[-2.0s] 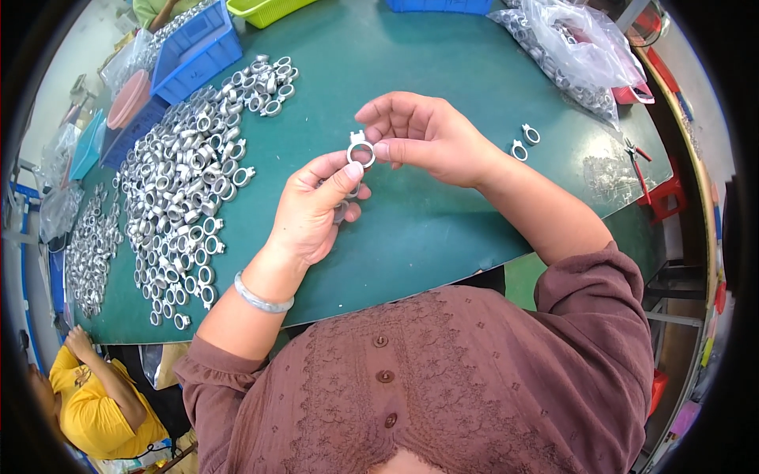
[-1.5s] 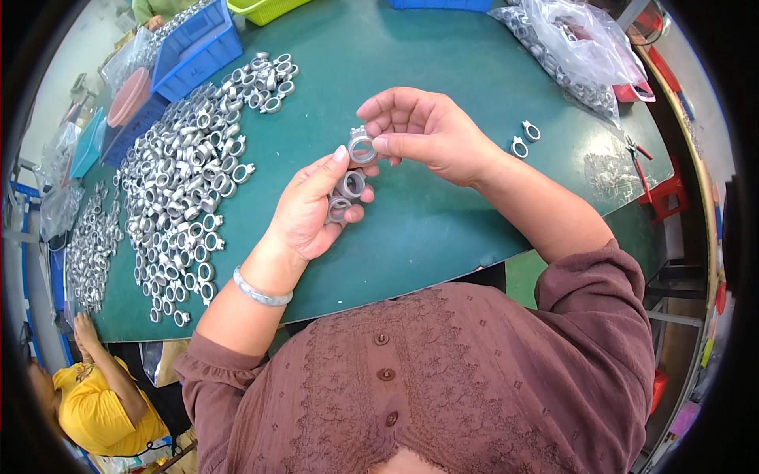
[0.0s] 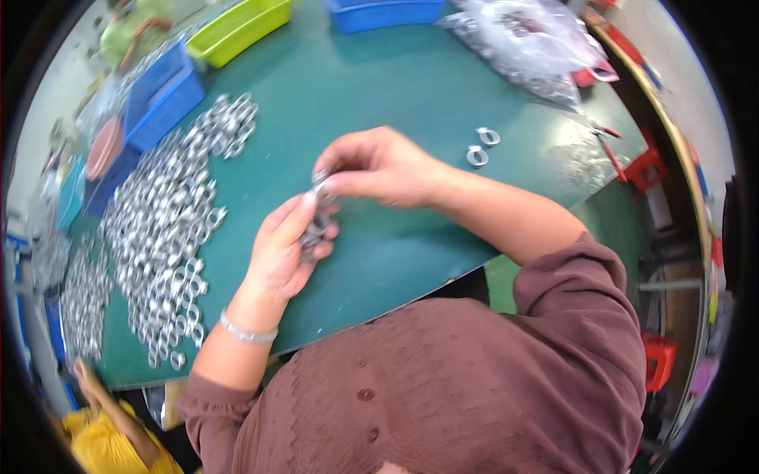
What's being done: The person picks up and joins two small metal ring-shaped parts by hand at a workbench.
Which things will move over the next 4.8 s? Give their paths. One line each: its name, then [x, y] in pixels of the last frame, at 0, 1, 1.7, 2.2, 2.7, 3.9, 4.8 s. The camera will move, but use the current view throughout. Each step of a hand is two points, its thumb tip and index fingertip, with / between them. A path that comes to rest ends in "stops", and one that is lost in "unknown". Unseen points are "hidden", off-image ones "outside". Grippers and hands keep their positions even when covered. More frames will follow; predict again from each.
silver metal ring clamp: [489, 137] [492, 130] [307, 195] [306, 200] [313, 193] hidden hidden
silver metal ring clamp: [477, 156] [477, 156] [477, 156] [477, 156] [477, 156] [477, 156] [292, 189]
handful of silver ring clamps: [314, 231] [304, 234] [311, 235] [316, 238] [318, 237] [302, 235] [291, 235]
left hand: [309, 194]/[328, 198] [302, 206]/[313, 193] [305, 195]/[325, 190] [309, 198]/[327, 198] [297, 185]/[331, 195] [295, 198]/[316, 192] [280, 191]/[299, 190]
right hand: [329, 186]/[320, 180] [483, 145]/[493, 130] [330, 201]/[314, 180] [324, 208]/[315, 184] [321, 205]/[328, 178] [490, 113]/[502, 101] [304, 202]/[287, 176]

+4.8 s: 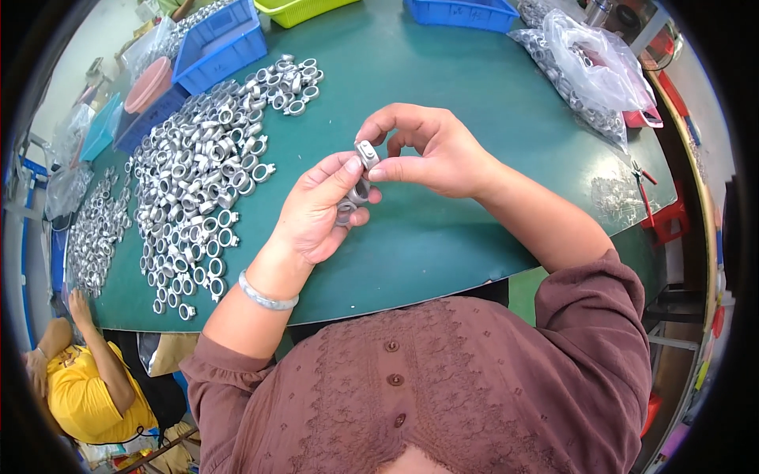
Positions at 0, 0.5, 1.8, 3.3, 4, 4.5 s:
silver metal ring clamp: [368, 155] [371, 149] [369, 154] [207, 257] hidden hidden
handful of silver ring clamps: [351, 201] [352, 202] [331, 177] [229, 278] [146, 338] hidden
left hand: [351, 156]/[368, 159] [356, 160]/[362, 164] [367, 169]/[359, 155] [212, 241]/[225, 234] [137, 336]/[140, 331] [127, 347]/[119, 352]
right hand: [376, 172]/[364, 142] [388, 162]/[366, 137] [387, 156]/[369, 142] [402, 146]/[387, 135] [285, 252]/[275, 245] [233, 206]/[212, 190]

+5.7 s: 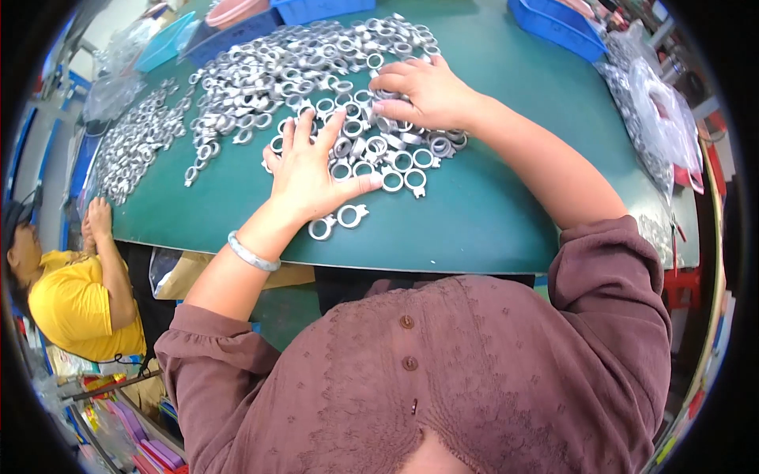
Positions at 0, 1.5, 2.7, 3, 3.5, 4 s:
heap of silver ring clamps: [374, 136] [397, 120] stops
silver metal ring clamp: hidden [383, 181] [385, 176] [385, 183] [346, 186] [352, 217]
left hand: [367, 186]/[340, 113] [388, 198]/[380, 161] [386, 192]/[379, 163] [379, 191]/[372, 164] [356, 198]/[343, 160] [384, 211]/[381, 183]
right hand: [382, 111]/[380, 87] [402, 197]/[395, 170] [405, 172]/[392, 168] [403, 185]/[391, 171] [407, 202]/[400, 187] [404, 194]/[403, 187]

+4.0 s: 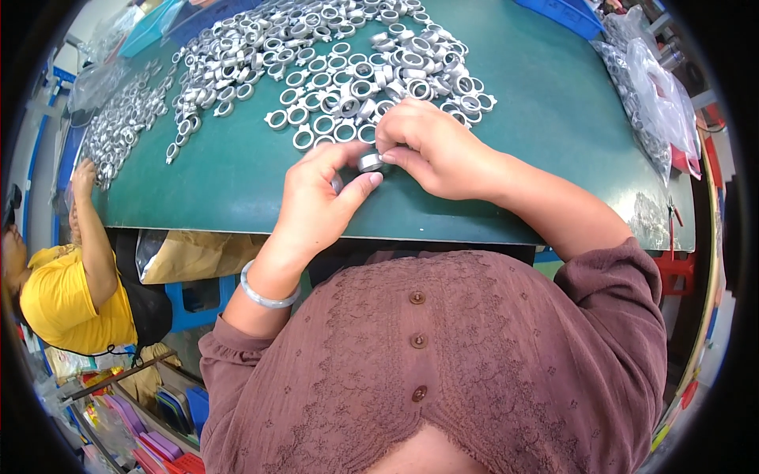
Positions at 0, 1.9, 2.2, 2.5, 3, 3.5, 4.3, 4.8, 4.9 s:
silver metal ring clamp: [337, 184] hidden [331, 173] [340, 191] [340, 202] [340, 195] [340, 183] [356, 208] [351, 206]
silver metal ring clamp: [371, 161] [351, 150] [354, 158] [348, 161] [343, 189] hidden hidden hidden hidden
silver metal ring clamp: hidden [400, 149] [400, 149] [406, 157] [404, 159] [358, 158] [370, 146] [369, 149] [364, 149]
left hand: [371, 176]/[367, 147] [349, 156]/[352, 126] [360, 167]/[359, 131] [342, 163]/[352, 135] [344, 143]/[362, 144] [381, 164]/[380, 144] [384, 170]/[364, 127] [373, 160]/[372, 134] [374, 164]/[365, 129]
right hand: [391, 157]/[390, 150] [412, 155]/[403, 129] [407, 164]/[403, 140] [410, 170]/[406, 143] [410, 169]/[400, 136] [398, 166]/[384, 132] [396, 147]/[386, 135] [401, 150]/[387, 133] [404, 143]/[392, 122]

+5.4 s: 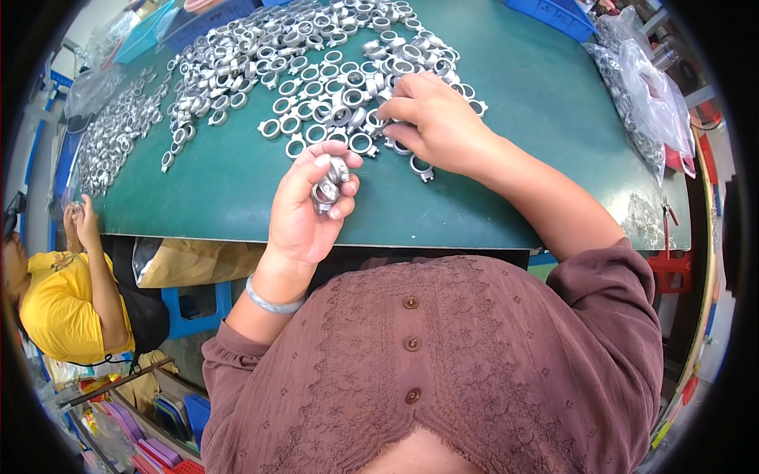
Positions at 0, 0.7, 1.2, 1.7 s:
silver metal ring clamp: [323, 201] [348, 194] [347, 200] [349, 204]
silver metal ring clamp: [402, 143] [362, 141] [365, 145] [365, 147]
left hand: [319, 152]/[339, 150] [352, 147]/[359, 136] [348, 148]/[359, 150] [363, 156]/[363, 139]
right hand: [397, 126]/[391, 113] [382, 144]/[373, 139] [385, 137]/[365, 121] [387, 150]/[370, 123]

